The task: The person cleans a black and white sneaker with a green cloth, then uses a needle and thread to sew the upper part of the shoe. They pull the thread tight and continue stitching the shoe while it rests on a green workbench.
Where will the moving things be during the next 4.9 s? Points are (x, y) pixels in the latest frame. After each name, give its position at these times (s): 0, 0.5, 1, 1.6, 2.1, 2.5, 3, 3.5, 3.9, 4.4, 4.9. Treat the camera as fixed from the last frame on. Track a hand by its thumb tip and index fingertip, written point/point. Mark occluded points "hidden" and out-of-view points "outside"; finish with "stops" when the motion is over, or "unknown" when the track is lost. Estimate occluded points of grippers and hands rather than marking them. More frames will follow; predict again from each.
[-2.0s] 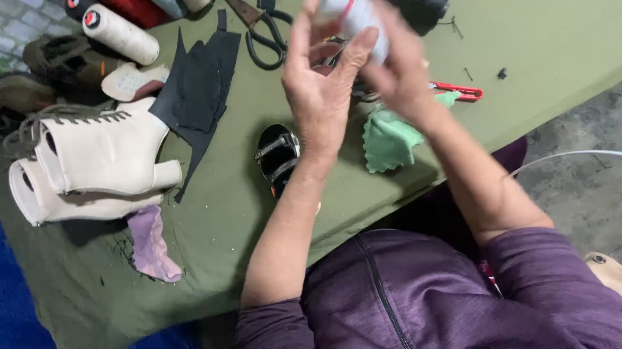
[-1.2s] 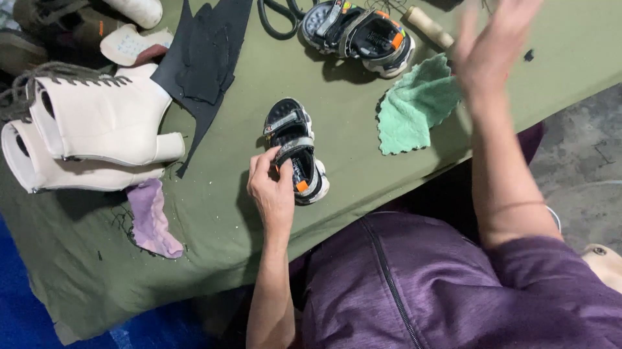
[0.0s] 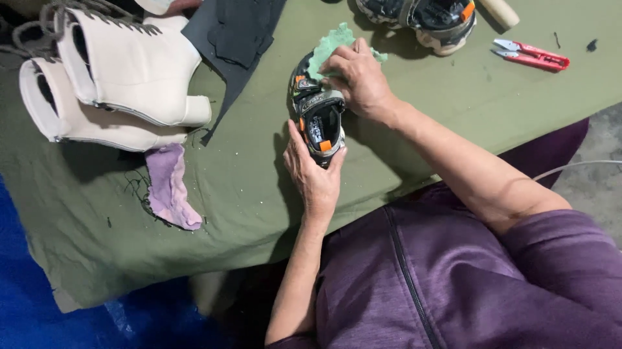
black child's sandal with orange tabs: (318, 111) (321, 110) (323, 96) (340, 92) (346, 82) (344, 82) (343, 79) (343, 83) (332, 82) (331, 71) (329, 69)
green cloth: (333, 48) (314, 40) (347, 43) (392, 145) (395, 113) (391, 100) (384, 115) (405, 142) (377, 136) (352, 181) (387, 160)
left hand: (345, 146)/(289, 124) (340, 147)/(288, 120) (350, 136)/(294, 116) (337, 134)/(341, 74) (352, 125)/(352, 68) (336, 119)/(344, 64) (318, 115)/(333, 65) (370, 102)/(333, 63) (320, 84)/(322, 61) (317, 67)/(319, 38) (400, 161)/(393, 135)
right hand: (320, 78)/(323, 71) (306, 55)/(304, 51) (355, 35)/(351, 25) (385, 148)/(385, 137) (356, 158)/(368, 137) (357, 146)/(347, 114) (376, 138)/(371, 139) (416, 148)/(408, 137) (378, 172)/(361, 154) (371, 153)/(364, 150) (420, 128)/(404, 124)

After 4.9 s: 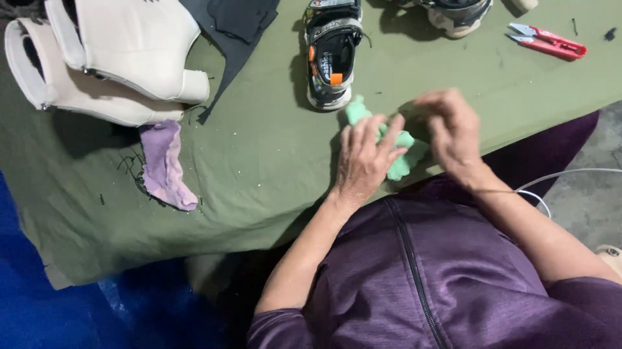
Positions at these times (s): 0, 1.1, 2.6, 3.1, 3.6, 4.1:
black child's sandal with orange tabs: (331, 50) (331, 50) (348, 107) (352, 115) (346, 110) (358, 93)
green cloth: (389, 143) (359, 116) (341, 72) (369, 68) (351, 85) (404, 57)
left hand: (401, 147)/(396, 119) (366, 131)/(371, 118) (323, 93)/(336, 86) (320, 103)/(335, 92) (343, 108)/(348, 114) (342, 114)/(349, 112)
right hand: (424, 113)/(408, 107) (374, 128)/(357, 110) (353, 88)/(352, 86) (384, 72)/(379, 53) (341, 91)/(339, 69) (405, 57)/(400, 40)

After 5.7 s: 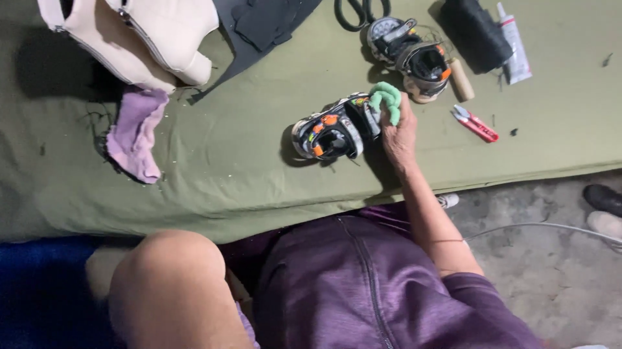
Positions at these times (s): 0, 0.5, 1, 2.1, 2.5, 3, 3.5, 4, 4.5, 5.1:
black child's sandal with orange tabs: (338, 129) (332, 127) (330, 127) (347, 73) (326, 54) (348, 51) (391, 105) (355, 89) (360, 83) (345, 59)
green cloth: (386, 100) (380, 100) (379, 101) (403, 81) (377, 120) (382, 120) (465, 57) (485, 46) (382, 92) (389, 84)
right hand: (380, 103)/(382, 95) (376, 103)/(381, 98) (374, 101)/(378, 94) (404, 90)/(404, 71) (365, 122)/(372, 113) (370, 110)/(371, 110) (454, 66)/(471, 31) (456, 50)/(470, 35) (379, 80)/(378, 88) (398, 80)/(376, 85)

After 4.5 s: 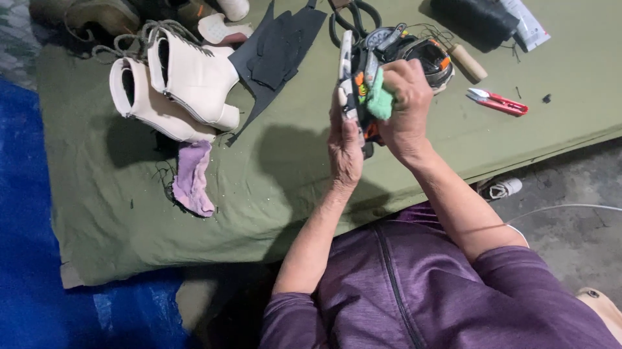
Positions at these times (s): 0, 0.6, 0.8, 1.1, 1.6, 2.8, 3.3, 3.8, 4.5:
black child's sandal with orange tabs: (360, 92) (344, 75) (310, 81) (312, 78) (319, 77) (325, 109) stops
black child's sandal with orange tabs: (412, 55) (412, 55) (412, 55) (412, 55) (412, 55) (411, 56) (375, 117) (382, 106) (390, 104)
green cloth: (380, 95) (377, 87) (416, 85) (361, 127) (364, 134) (405, 109) (376, 186) (432, 88) (459, 62)
left hand: (347, 118)/(337, 90) (324, 98)/(327, 80) (279, 87)/(302, 72) (285, 82)/(291, 80) (307, 84)/(294, 63) (319, 105)/(312, 89) (354, 102)/(375, 97) (359, 95)/(383, 87) (369, 93)/(395, 90)
right hand: (375, 85)/(375, 92) (382, 82)/(366, 91) (394, 89)/(388, 93) (358, 119)/(358, 119) (372, 127)/(368, 128) (427, 111)/(430, 103) (384, 174)/(384, 149) (450, 90)/(451, 74) (444, 58)/(434, 64)

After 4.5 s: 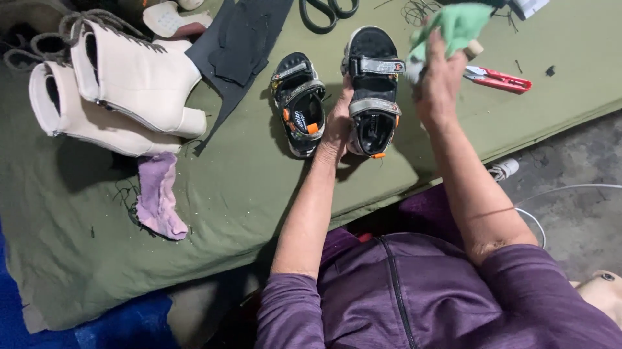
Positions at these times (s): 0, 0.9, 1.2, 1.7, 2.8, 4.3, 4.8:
black child's sandal with orange tabs: (372, 92) (365, 83) (362, 83) (362, 85) (394, 121) (392, 78) (409, 84)
green cloth: (449, 34) (418, 50) (402, 55) (406, 56) (394, 49) stops
left hand: (347, 81)/(377, 75) (334, 79)/(364, 67) (333, 79)/(354, 62) (331, 79)/(355, 65) (371, 104)/(398, 106) (399, 117)/(381, 74) (412, 116)/(401, 82)
right hand: (431, 30)/(419, 39) (412, 56)/(404, 54) (395, 70)/(389, 69) (398, 72)/(397, 61) (399, 75)/(398, 60) (439, 79)/(444, 67) (445, 75)/(451, 91)

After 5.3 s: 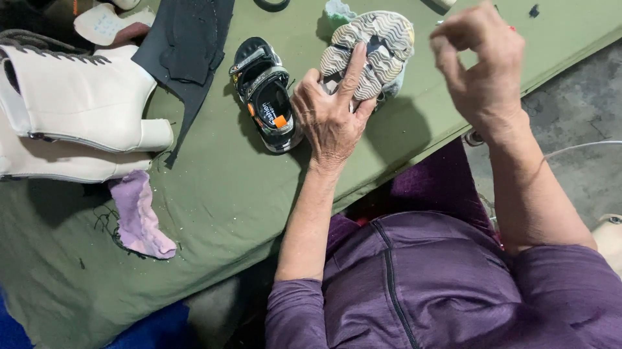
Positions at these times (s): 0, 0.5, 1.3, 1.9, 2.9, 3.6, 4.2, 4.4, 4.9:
black child's sandal with orange tabs: (369, 56) (375, 60) (376, 58) (381, 113) (395, 199) (395, 213) (390, 200) (391, 193) (358, 188)
left hand: (380, 89)/(359, 53) (379, 95)/(374, 57) (381, 93)/(367, 55) (351, 120)/(352, 108) (341, 181)/(339, 180) (323, 191)/(325, 190) (220, 186)/(218, 182) (123, 239)/(125, 238) (286, 194)/(286, 178)
right hand: (437, 34)/(440, 36) (430, 49)/(432, 62) (436, 45)/(437, 45) (383, 78)/(384, 69) (364, 163)/(355, 160) (378, 174)/(372, 166) (376, 163)/(370, 158) (376, 154)/(374, 152) (355, 157)/(359, 146)

